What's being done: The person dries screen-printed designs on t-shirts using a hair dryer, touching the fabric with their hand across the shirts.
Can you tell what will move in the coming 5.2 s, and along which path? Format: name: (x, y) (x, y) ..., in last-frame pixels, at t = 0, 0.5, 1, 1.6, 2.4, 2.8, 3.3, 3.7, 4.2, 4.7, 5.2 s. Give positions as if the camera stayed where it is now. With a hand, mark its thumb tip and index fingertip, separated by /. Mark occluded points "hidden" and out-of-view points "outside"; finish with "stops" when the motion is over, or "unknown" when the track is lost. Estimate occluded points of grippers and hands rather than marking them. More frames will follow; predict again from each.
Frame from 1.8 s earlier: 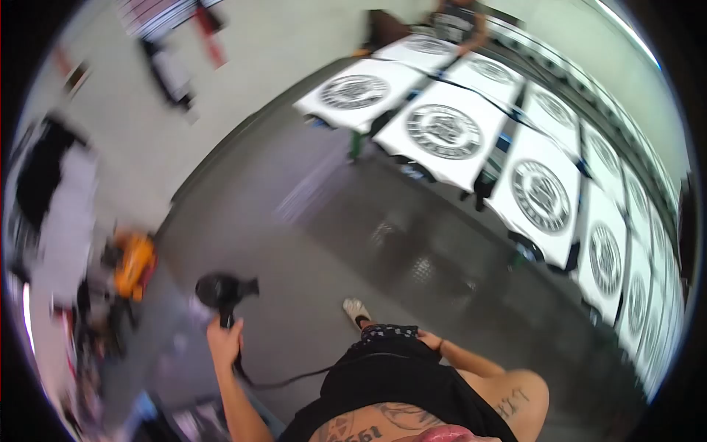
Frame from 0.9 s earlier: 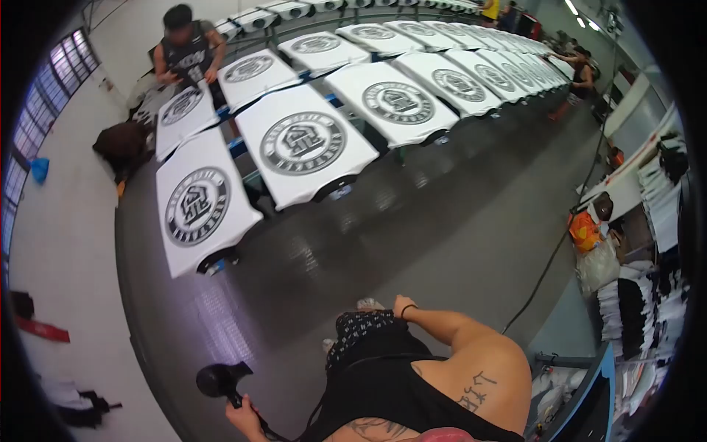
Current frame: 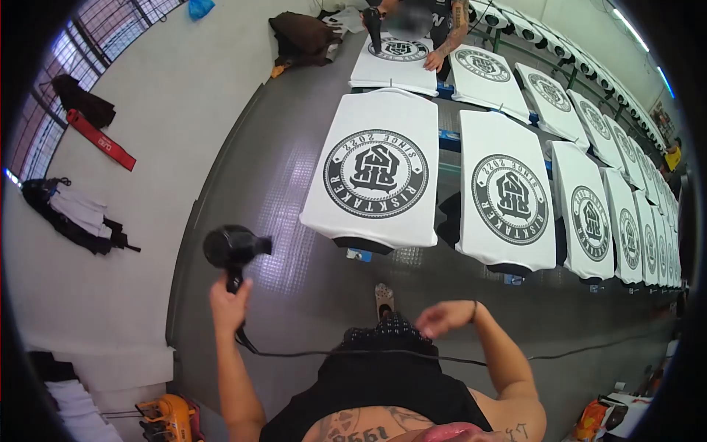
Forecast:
black hair dryer: (233, 248) (185, 204) (209, 196) (333, 148) (411, 128) (419, 125) (418, 131) (411, 138) (407, 138) (367, 160) (302, 144)
left hand: (247, 280)/(240, 274) (194, 223)/(190, 228) (207, 218)/(203, 212) (328, 172)/(324, 168) (407, 147)/(396, 146) (414, 146)/(403, 142) (415, 150)/(402, 147) (408, 158)/(394, 156) (404, 158)/(393, 155) (361, 181)/(353, 181) (296, 162)/(293, 161)
right hand: (427, 335)/(420, 330) (441, 344)/(434, 353) (321, 281)/(327, 282) (421, 205)/(429, 196) (438, 177)/(439, 174) (440, 177)/(439, 173) (442, 185)/(437, 183) (440, 194)/(443, 185) (438, 208)/(443, 196) (420, 206)/(426, 192) (410, 207)/(421, 194)

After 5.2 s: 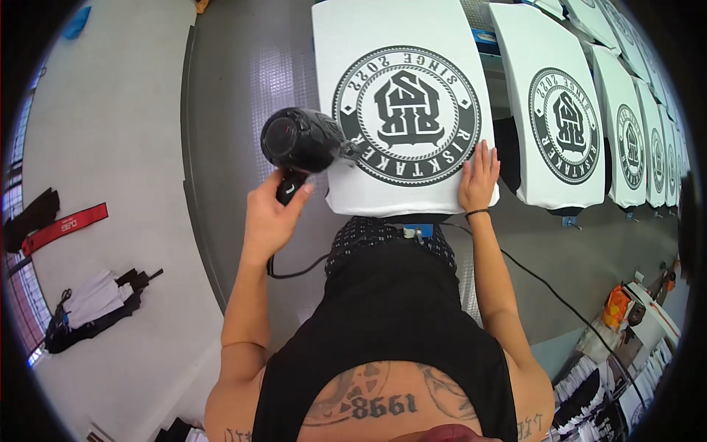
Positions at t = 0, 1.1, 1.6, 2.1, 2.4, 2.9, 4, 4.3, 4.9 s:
black hair dryer: (303, 143) (392, 175) (488, 102) (466, 27) (418, 7) (313, 48) (486, 100) (419, 148) (420, 45)
left hand: (312, 185)/(301, 173) (403, 218)/(389, 207) (492, 147)/(468, 132) (470, 66)/(446, 63) (426, 48)/(405, 50) (325, 82)/(310, 89) (481, 146)/(460, 132) (421, 193)/(399, 176) (418, 88)/(396, 80)

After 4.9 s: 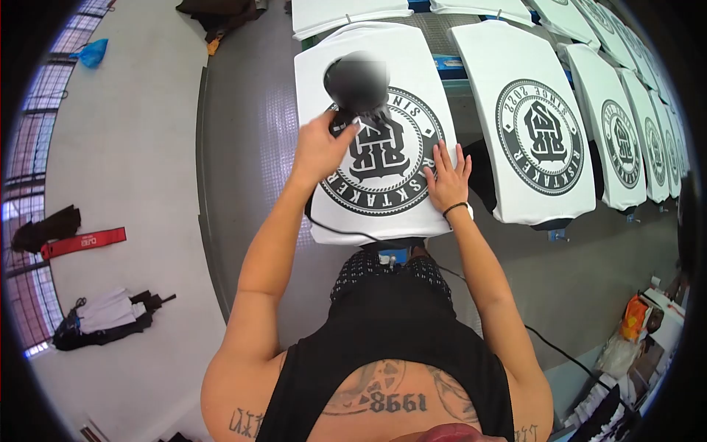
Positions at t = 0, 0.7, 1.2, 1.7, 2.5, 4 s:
black hair dryer: (356, 88) (287, 117) (353, 90) (294, 139) (400, 61) (296, 182)
left hand: (355, 128)/(341, 122) (294, 152)/(289, 151) (346, 130)/(337, 122) (303, 170)/(298, 173) (400, 96)/(388, 101) (308, 218)/(296, 210)
right hand: (428, 168)/(437, 147) (205, 247)/(196, 231) (384, 361)/(297, 265) (440, 265)/(356, 241) (660, 291)/(593, 375) (416, 182)/(430, 153)

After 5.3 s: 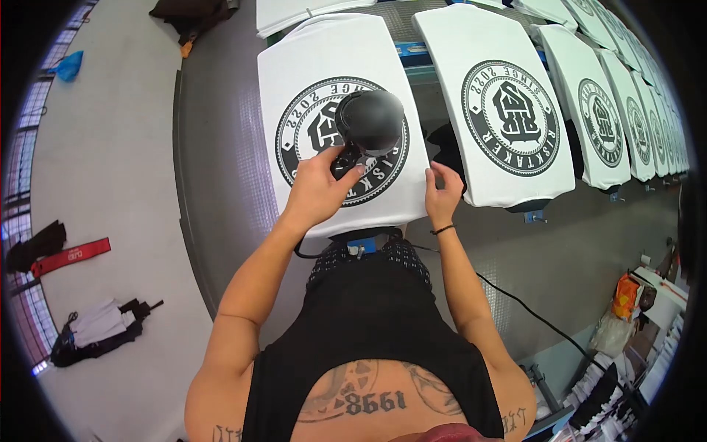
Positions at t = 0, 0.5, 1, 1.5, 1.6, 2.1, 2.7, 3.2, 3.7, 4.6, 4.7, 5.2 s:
black hair dryer: (369, 125) (307, 175) (248, 189) (215, 164) (220, 181) (332, 175) (368, 78) (320, 132) (258, 140) (302, 114) (291, 114) (247, 121)
left hand: (362, 169)/(347, 154) (320, 216)/(311, 208) (269, 220)/(261, 217) (237, 191)/(234, 197) (242, 209)/(240, 214) (341, 217)/(330, 206) (373, 122)/(357, 121) (327, 174)/(313, 168) (273, 173)/(265, 173) (303, 154)/(295, 150) (294, 152)/(285, 147) (247, 155)/(243, 150)
right hand: (427, 172)/(429, 163) (389, 162)/(393, 134) unknown

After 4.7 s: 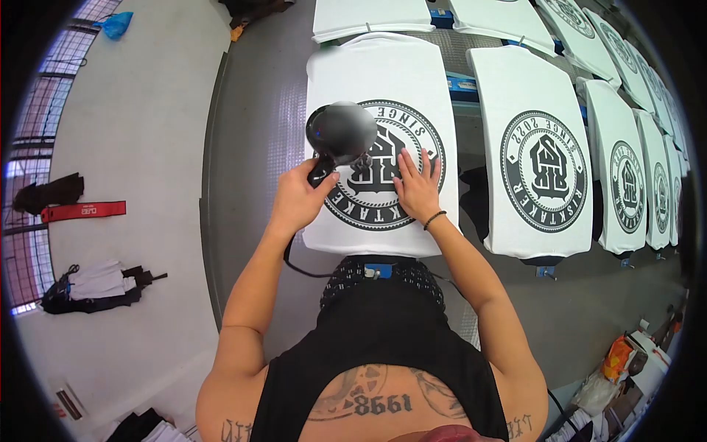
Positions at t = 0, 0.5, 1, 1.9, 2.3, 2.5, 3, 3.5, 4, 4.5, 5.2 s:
black hair dryer: (339, 135) (293, 130) (307, 77) (399, 66) (294, 73) (257, 119) (348, 233) (528, 136) (533, 120) (567, 198) (646, 263)
left hand: (336, 174)/(327, 166) (288, 166)/(284, 158) (301, 111)/(298, 111) (385, 99)/(377, 97) (292, 104)/(286, 108) (260, 151)/(254, 157) (345, 271)/(336, 269) (511, 172)/(497, 164) (530, 154)/(512, 144) (561, 224)/(553, 212) (628, 283)/(637, 272)
right hand: (398, 179)/(402, 155) (382, 179)/(392, 151) (378, 180)/(392, 156) (408, 188)/(433, 174) (407, 191)/(432, 175) (408, 194)/(432, 177) (435, 255)/(450, 237) (504, 279)/(507, 278) (572, 237)/(578, 231) (568, 230)/(578, 218) (634, 260)/(629, 250)

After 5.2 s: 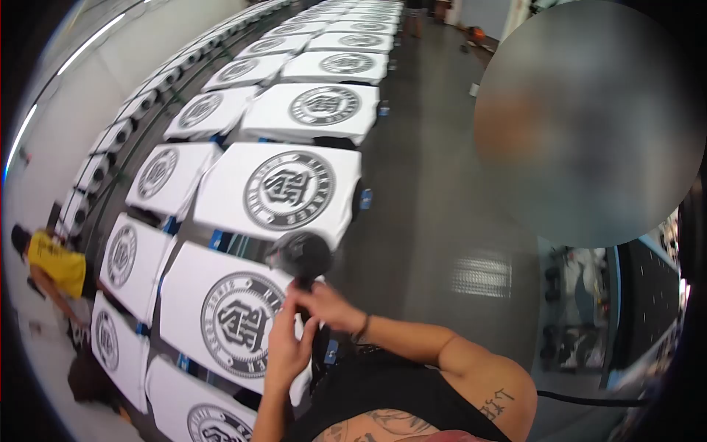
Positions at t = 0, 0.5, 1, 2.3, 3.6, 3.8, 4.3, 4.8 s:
black hair dryer: (300, 259) (332, 238) (293, 254) (243, 278) (204, 318) (205, 294) (218, 293) (209, 276)
left hand: (304, 319)/(296, 297) outside outside (199, 334)/(197, 330) (220, 338)/(225, 341) (222, 315)/(228, 322) (235, 314)/(238, 324) (226, 298)/(230, 309)
right hand: (287, 294)/(282, 295) (333, 281)/(329, 273) (301, 286)/(306, 285) (244, 295)/(263, 305) (283, 291)/(280, 279) (282, 284)/(280, 270) (282, 283)/(279, 270) (286, 278)/(282, 269)

